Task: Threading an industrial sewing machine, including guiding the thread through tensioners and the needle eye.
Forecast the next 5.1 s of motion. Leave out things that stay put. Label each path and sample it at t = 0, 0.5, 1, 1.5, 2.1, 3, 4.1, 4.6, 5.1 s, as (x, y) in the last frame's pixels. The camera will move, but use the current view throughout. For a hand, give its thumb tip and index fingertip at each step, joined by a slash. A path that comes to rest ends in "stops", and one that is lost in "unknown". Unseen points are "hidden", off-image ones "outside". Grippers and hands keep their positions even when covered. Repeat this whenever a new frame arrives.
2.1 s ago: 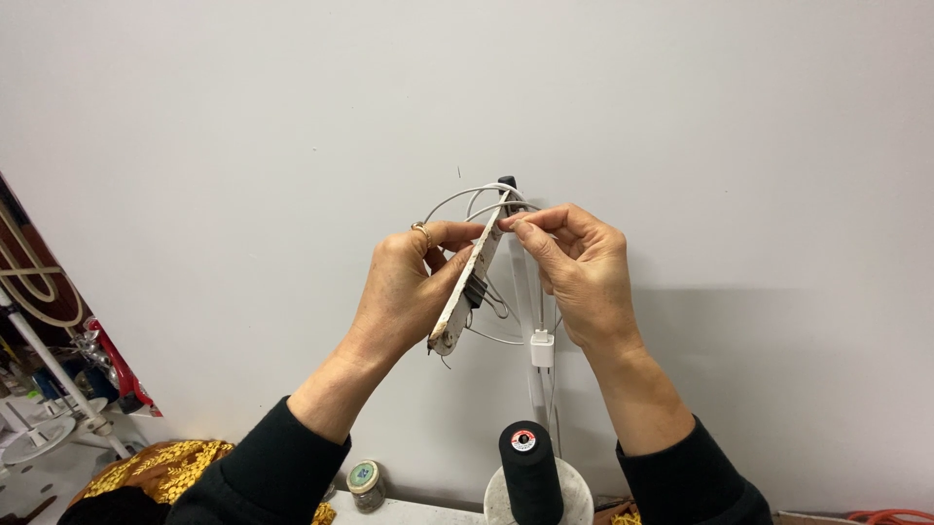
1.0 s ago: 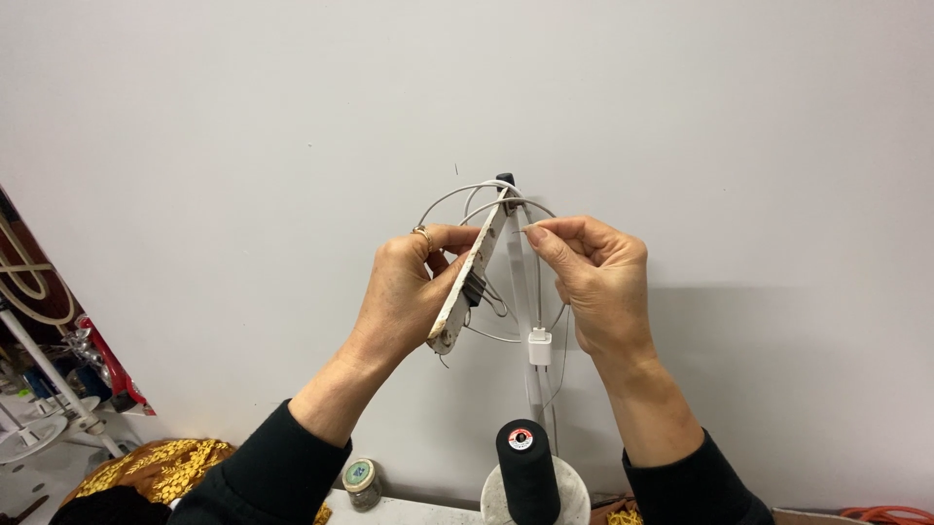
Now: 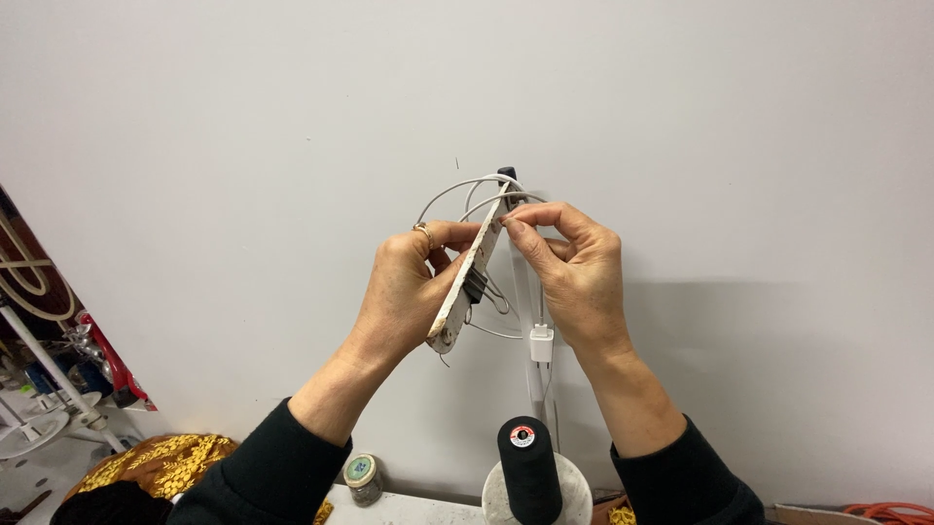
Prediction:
black sewing thread: (502, 219) (500, 219) (495, 221) (485, 221) (458, 235) (431, 260) (367, 389) (354, 449) (353, 460)
grey charging cable with black tip: (441, 193) (441, 193) (441, 193) (441, 193) (441, 193) (441, 193) (416, 269) (408, 291) (444, 312)
left hand: (482, 253)/(490, 233) (481, 254)/(488, 234) (481, 250)/(486, 230) (454, 244)/(458, 225) (433, 240)/(441, 232) (415, 283)/(414, 293) (311, 476)/(319, 485) outside outside
right hand: (508, 225)/(509, 222) (506, 224)/(507, 221) (499, 228)/(500, 222) (481, 229)/(484, 220) (478, 253)/(484, 229) (493, 203)/(495, 204) (348, 233)/(365, 231) (373, 237)/(381, 239) (441, 112)/(444, 134)

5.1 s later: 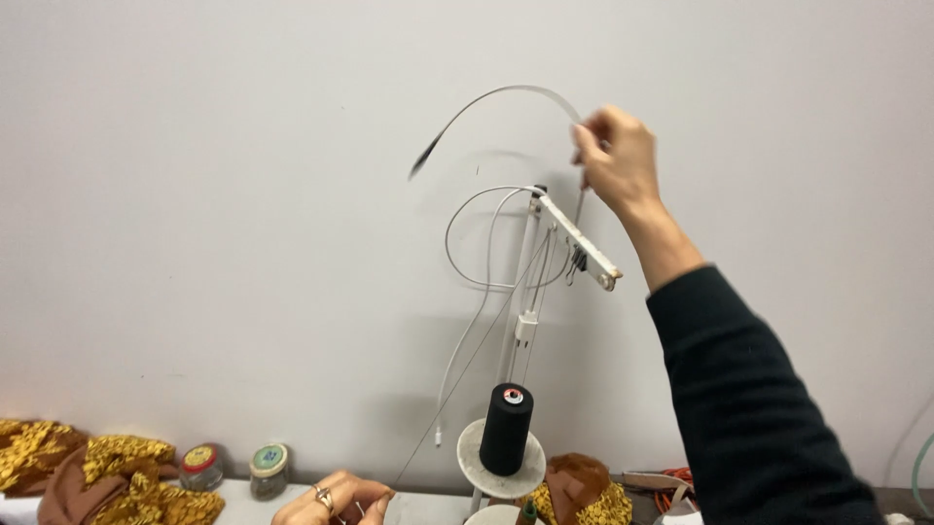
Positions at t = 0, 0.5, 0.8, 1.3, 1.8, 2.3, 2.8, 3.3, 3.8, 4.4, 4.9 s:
black sewing thread: (455, 385) (465, 386) (453, 385) (415, 396) (373, 431) outside outside outside outside outside outside
grey charging cable with black tip: (489, 284) (493, 320) (482, 352) (462, 329) (462, 329) (462, 329) (462, 329) hidden hidden hidden hidden
left hand: (377, 494)/(388, 507) (384, 509)/(397, 519) (371, 518)/(379, 522) outside outside outside outside outside outside outside outside
right hand: (578, 135)/(581, 150) (631, 309)/(630, 314) (574, 367)/(569, 374) (699, 258)/(679, 268) (465, 343)/(454, 350) outside outside outside outside outside outside

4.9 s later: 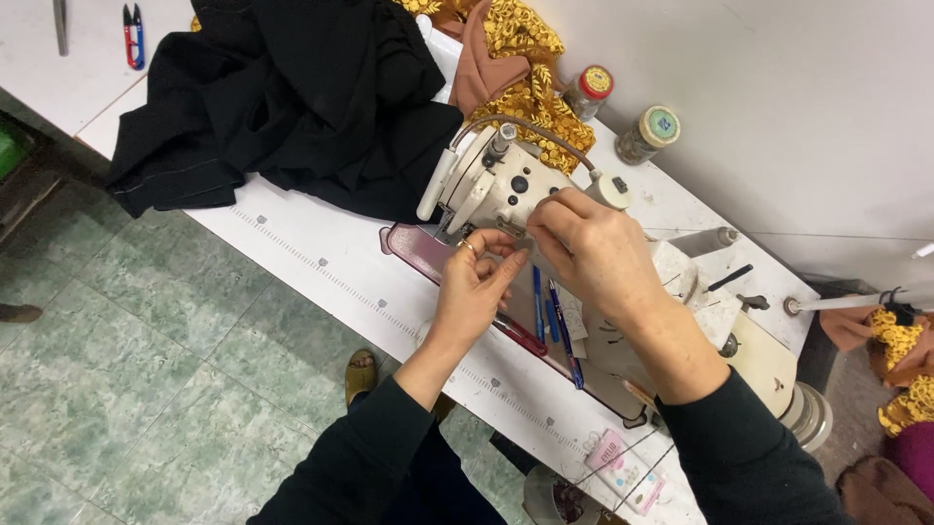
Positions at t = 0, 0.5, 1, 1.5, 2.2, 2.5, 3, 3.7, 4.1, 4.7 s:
black sewing thread: (528, 239) (529, 238) (527, 238) (521, 234) (501, 243) (499, 228) (501, 226) (495, 224) (501, 227) (493, 245)
left hand: (526, 254)/(515, 243) (526, 254)/(517, 247) (524, 254)/(515, 246) (520, 247)/(516, 247) (495, 247)/(501, 254) (484, 238)/(494, 244) (486, 234)/(499, 238) (486, 236)/(494, 245) (434, 258)/(444, 266) (406, 276)/(411, 267)
right hand: (539, 226)/(538, 231) (539, 224)/(537, 229) (540, 225)/(544, 238) (534, 227)/(532, 237) (505, 243)/(504, 237) (513, 220)/(511, 216) (519, 224)/(515, 219) (504, 219)/(496, 215) (536, 202)/(518, 193) (536, 239)/(532, 232)

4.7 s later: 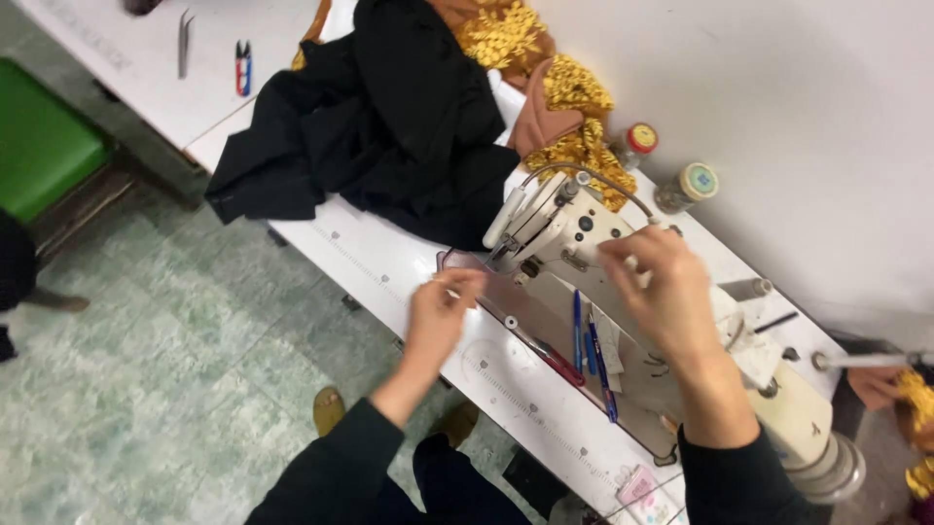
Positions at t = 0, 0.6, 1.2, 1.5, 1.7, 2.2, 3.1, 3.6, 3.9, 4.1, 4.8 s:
black sewing thread: (562, 260) (567, 262) (566, 272) (566, 257) (568, 256) (565, 277) (490, 269) (95, 199) outside outside outside
left hand: (479, 282)/(483, 275) (552, 270)/(551, 265) (536, 276)/(535, 277) (547, 270)/(549, 270) (549, 267)/(551, 266) (548, 277)/(550, 277) (404, 278)/(396, 294) (79, 232)/(80, 235) outside outside outside
right hand: (604, 256)/(602, 250) (580, 266)/(587, 270) (589, 278)/(590, 278) (581, 258)/(585, 257) (583, 255)/(588, 258) (574, 285)/(578, 288) (532, 270)/(531, 275) (91, 168)/(91, 174) outside outside outside

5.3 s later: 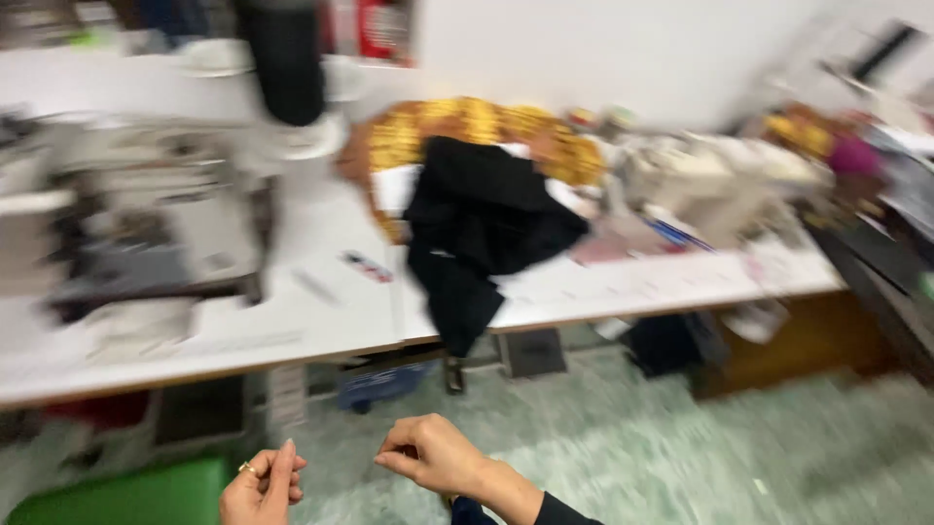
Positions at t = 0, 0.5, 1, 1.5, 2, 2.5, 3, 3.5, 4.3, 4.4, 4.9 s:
black sewing thread: (336, 452) (621, 323) (696, 186) (702, 197) (707, 176) (673, 184) (667, 187) (696, 171) (708, 159) (708, 160) (689, 171)
left hand: (290, 446)/(304, 469) (549, 331)/(551, 352) (676, 243)/(673, 261) (710, 187)/(712, 187) (702, 174)/(702, 179) (682, 171)/(682, 174) (675, 175)/(675, 183) (699, 175)/(689, 178) (696, 173)/(703, 174) (703, 164)/(707, 174) (688, 203)/(686, 203)
right hand: (379, 460)/(384, 464) (639, 321)/(635, 330) (688, 192)/(685, 191) (692, 197)/(688, 200) (701, 207)/(700, 204) (652, 222)/(650, 222) (641, 234)/(645, 237) (672, 211)/(669, 216) (683, 199)/(685, 210) (671, 205)/(674, 217) (665, 208)/(658, 203)

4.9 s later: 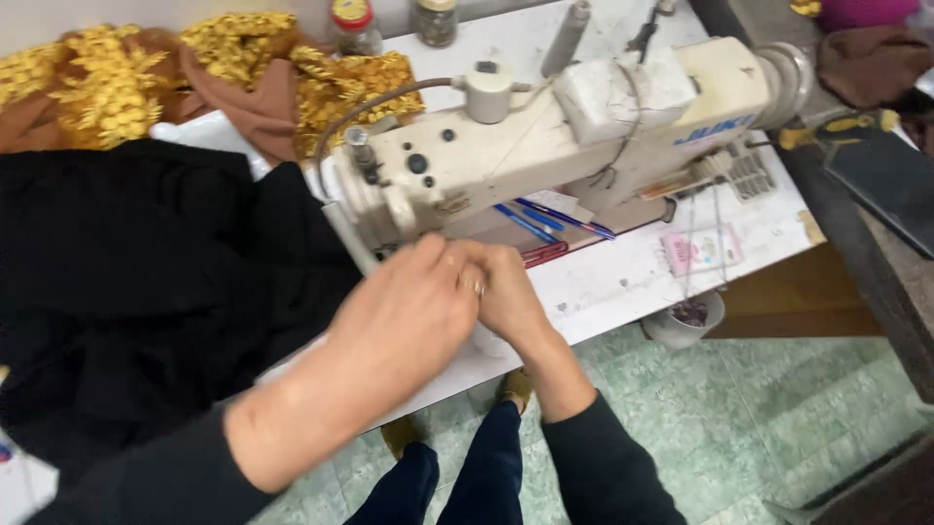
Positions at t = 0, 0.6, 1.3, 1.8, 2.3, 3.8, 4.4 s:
black sewing thread: (479, 184) (461, 205) (447, 244) (451, 198) (482, 195) (445, 209) (460, 210)
left hand: (452, 297)/(455, 289) (407, 308)/(407, 296) (432, 275)/(425, 279) (389, 291)/(391, 277) (421, 271)/(419, 266) (397, 293)/(397, 278) (414, 268)/(410, 259)
right hand: (448, 267)/(437, 253) (431, 275)/(419, 271) (442, 281)/(436, 276) (412, 314)/(398, 302) (461, 278)/(441, 267) (457, 207)/(441, 205) (485, 203)/(466, 207)

